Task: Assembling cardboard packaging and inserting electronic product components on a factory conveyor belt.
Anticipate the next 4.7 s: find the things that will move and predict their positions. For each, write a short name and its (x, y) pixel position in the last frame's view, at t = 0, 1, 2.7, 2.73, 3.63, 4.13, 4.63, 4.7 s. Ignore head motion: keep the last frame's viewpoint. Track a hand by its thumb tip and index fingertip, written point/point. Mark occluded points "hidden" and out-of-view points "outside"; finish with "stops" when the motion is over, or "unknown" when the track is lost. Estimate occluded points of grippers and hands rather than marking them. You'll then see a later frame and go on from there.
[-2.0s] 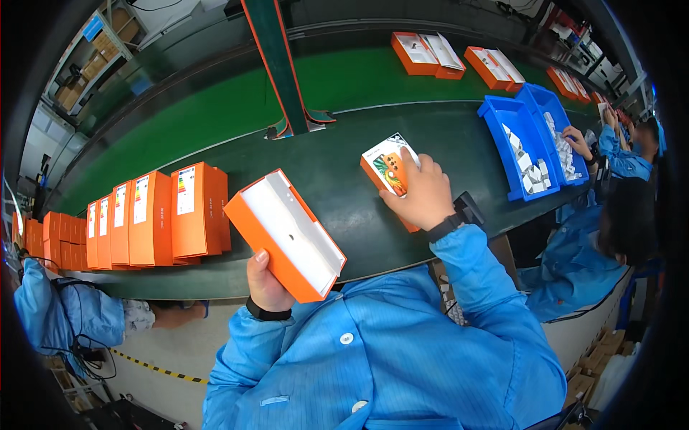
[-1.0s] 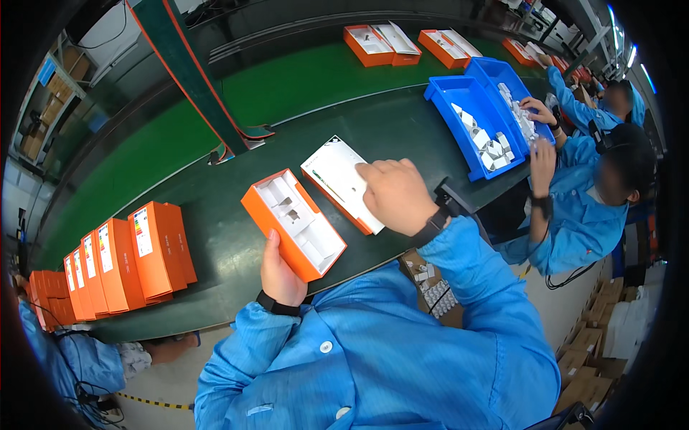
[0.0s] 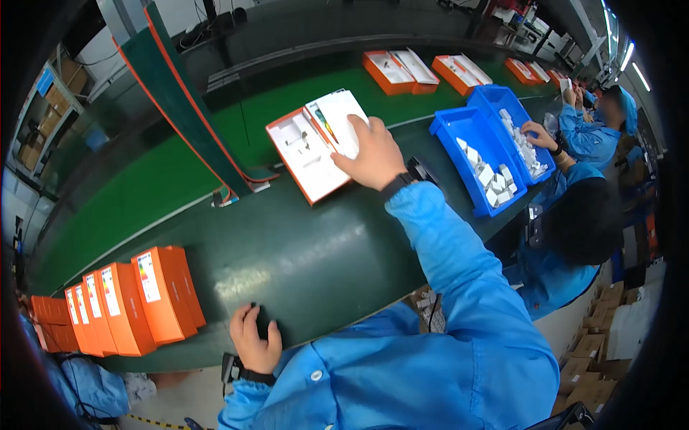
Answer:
orange box base with white insert: (308, 156) (354, 97) stops
orange box lid with phone picture: (342, 127) (386, 88) stops
orange box base with white insert: (157, 295) (157, 295) (259, 310) (273, 316) (299, 302) (245, 297) (264, 297) (266, 294)
orange box lid with phone picture: (167, 293) (167, 293) (278, 312) (292, 320) (309, 308) (337, 218) (348, 224) (348, 224)
left hand: (270, 325)/(256, 309) (270, 330)/(259, 317) (270, 341)/(217, 298) (287, 347)/(233, 305) (316, 330)/(274, 271) (221, 333)/(235, 288) (249, 324)/(264, 281) (250, 320)/(266, 279)
right hand: (338, 157)/(353, 118) (307, 139)/(315, 117) (305, 347)/(282, 279) (310, 356)/(277, 284) (334, 327)/(293, 266) (343, 240)/(360, 178) (313, 316)/(295, 278) (319, 306)/(301, 271)

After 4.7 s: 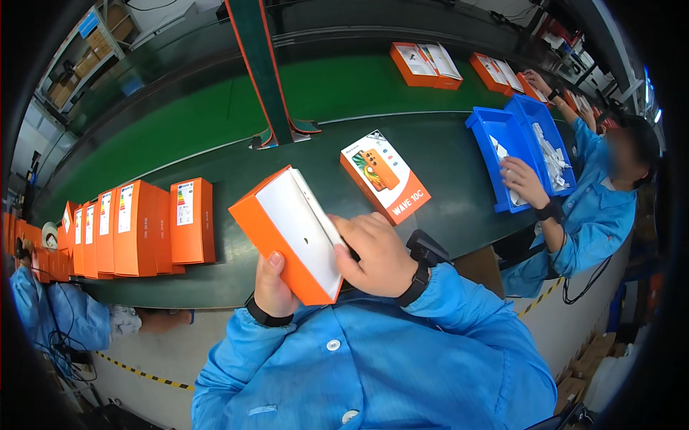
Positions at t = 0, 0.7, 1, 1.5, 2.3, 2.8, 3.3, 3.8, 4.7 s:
orange box base with white insert: (287, 236) (336, 201) (335, 194) (335, 54) (377, 54) stops
orange box lid with phone picture: (385, 177) (374, 174) (371, 169) (370, 48) (405, 52) stops
orange box base with white insert: (188, 221) (188, 221) (188, 221) (188, 221) (188, 221) (186, 215) (226, 229) (270, 244) (270, 234)
orange box lid with phone picture: (199, 220) (199, 220) (199, 220) (199, 220) (199, 220) (198, 213) (241, 227) (284, 241) (316, 205)
left hand: (268, 253)/(291, 222) (312, 210)/(313, 199) (308, 220)/(299, 202) (264, 283)/(254, 264) (266, 279)/(257, 263) (211, 227)/(187, 208) (240, 236)/(209, 211) (256, 263)/(259, 231) (259, 259)/(255, 216)
right hand: (339, 254)/(330, 214) (367, 216)/(385, 174) (370, 212)/(386, 169) (365, 78)/(386, 52) (348, 111)/(354, 91) (348, 220)/(347, 201) (321, 238)/(320, 203) (280, 275)/(284, 207) (321, 239)/(330, 172)

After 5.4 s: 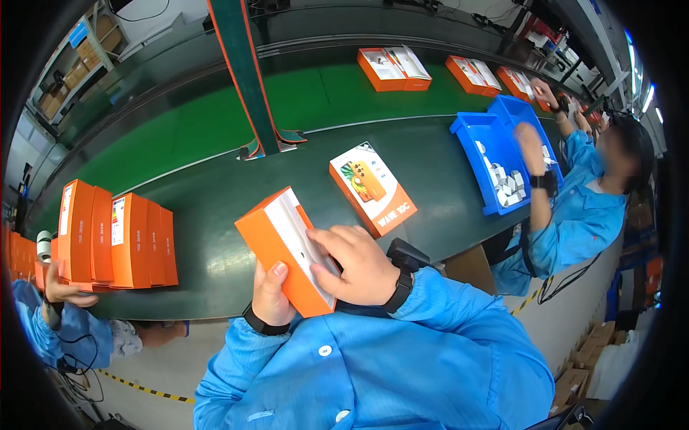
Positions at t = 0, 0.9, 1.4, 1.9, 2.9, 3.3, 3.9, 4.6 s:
orange box base with white insert: (287, 253) (327, 217) (327, 213) (335, 79) (335, 70) stops
orange box lid with phone picture: (372, 189) (365, 183) (363, 177) (365, 60) (355, 63) stops
orange box base with white insert: (71, 231) (71, 231) (71, 231) (71, 231) (71, 231) (76, 230) (200, 240) (279, 252)
orange box lid with phone picture: (82, 231) (82, 231) (82, 231) (82, 231) (82, 231) (86, 229) (216, 232) (290, 247)
left hand: (271, 263)/(285, 231) (299, 214)/(302, 204) (304, 219)/(295, 204) (258, 294)/(250, 276) (218, 272)/(213, 259) (87, 227)/(63, 214) (225, 296)/(180, 229) (277, 289)/(269, 247)
right hand: (320, 269)/(312, 232) (361, 224)/(379, 179) (361, 220)/(376, 177) (359, 87)/(378, 62) (355, 174)/(351, 159) (357, 181)/(357, 170) (295, 277)/(282, 203) (302, 290)/(295, 220)

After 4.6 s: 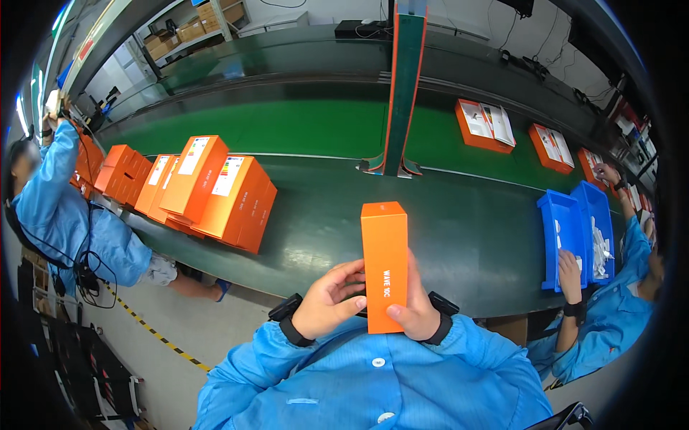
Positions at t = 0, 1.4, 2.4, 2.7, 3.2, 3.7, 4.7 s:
orange box base with white insert: (377, 268) (343, 248) (413, 242) (422, 236) (424, 230) (458, 158) (441, 127)
orange box lid with phone picture: (389, 267) (455, 225) (449, 223) (449, 223) (452, 220) (488, 152) (469, 130)
left hand: (364, 299)/(368, 260) (309, 266)/(331, 246) (384, 248)/(385, 237) (390, 246)/(381, 233) (391, 248)/(381, 234) (343, 293)/(335, 261) (355, 292)/(351, 272)
right hand: (387, 307)/(398, 245) (416, 268)/(437, 231) (438, 253)/(457, 226) (429, 259)/(454, 226) (431, 260)/(456, 228) (470, 186)/(490, 162) (423, 210)/(428, 194)

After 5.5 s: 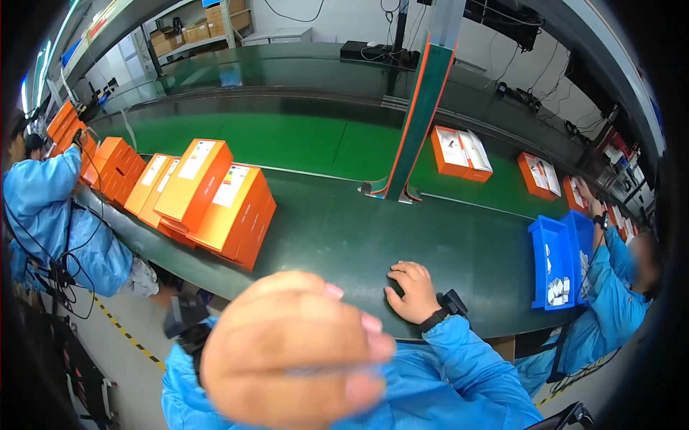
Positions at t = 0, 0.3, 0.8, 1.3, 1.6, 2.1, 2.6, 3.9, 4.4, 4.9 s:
orange box base with white insert: (224, 205) (224, 205) (224, 205) (224, 205) (224, 205) (231, 210) (233, 209) (377, 307) (375, 292) (343, 254)
orange box lid with phone picture: (237, 210) (237, 210) (237, 210) (237, 210) (237, 210) (243, 214) (246, 213) (390, 306) (389, 291) (451, 253)
left hand: (361, 388)/(386, 360) outside (330, 413)/(333, 418) (249, 266)/(250, 227) (239, 252)/(230, 212) (240, 253)/(230, 217) (244, 231)/(228, 204) (364, 322)/(370, 288) (373, 306)/(370, 261) (334, 266)/(351, 240)
right hand: (390, 291)/(391, 277) (389, 290)/(390, 275) (390, 289)/(392, 276) (396, 287)/(396, 277) (398, 286)/(398, 278) (397, 285)/(397, 277) (391, 282)/(392, 273) (390, 329)/(394, 279) (390, 308)/(389, 258) (446, 264)/(469, 228)

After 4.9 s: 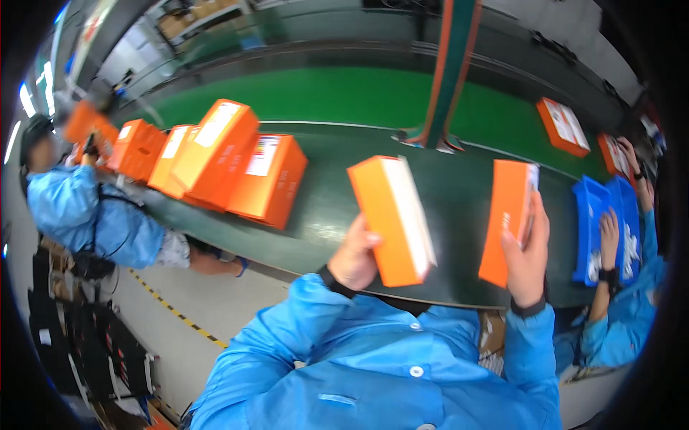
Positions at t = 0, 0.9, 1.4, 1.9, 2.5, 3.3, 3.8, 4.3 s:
orange box base with white insert: (392, 220) (440, 244) (463, 232) (461, 232) (494, 151) (507, 113) stops
orange box lid with phone picture: (510, 223) (517, 226) (502, 222) (501, 221) (524, 145) (533, 120) stops
closed orange phone box: (215, 150) (215, 150) (215, 150) (215, 150) (215, 150) (215, 150) (224, 147) (257, 150)
left hand: (381, 234)/(401, 203) (423, 232)/(443, 229) (443, 228)/(443, 216) (441, 235)/(435, 218) (396, 269)/(395, 239) (365, 272)/(366, 254) (226, 152)/(205, 128) (258, 171)/(232, 129)
right hand: (504, 235)/(530, 195) (498, 258)/(505, 231) (489, 252)/(511, 222) (479, 260)/(510, 223) (512, 170)/(533, 145) (498, 170)/(506, 151) (453, 246)/(457, 223) (455, 244)/(460, 221)

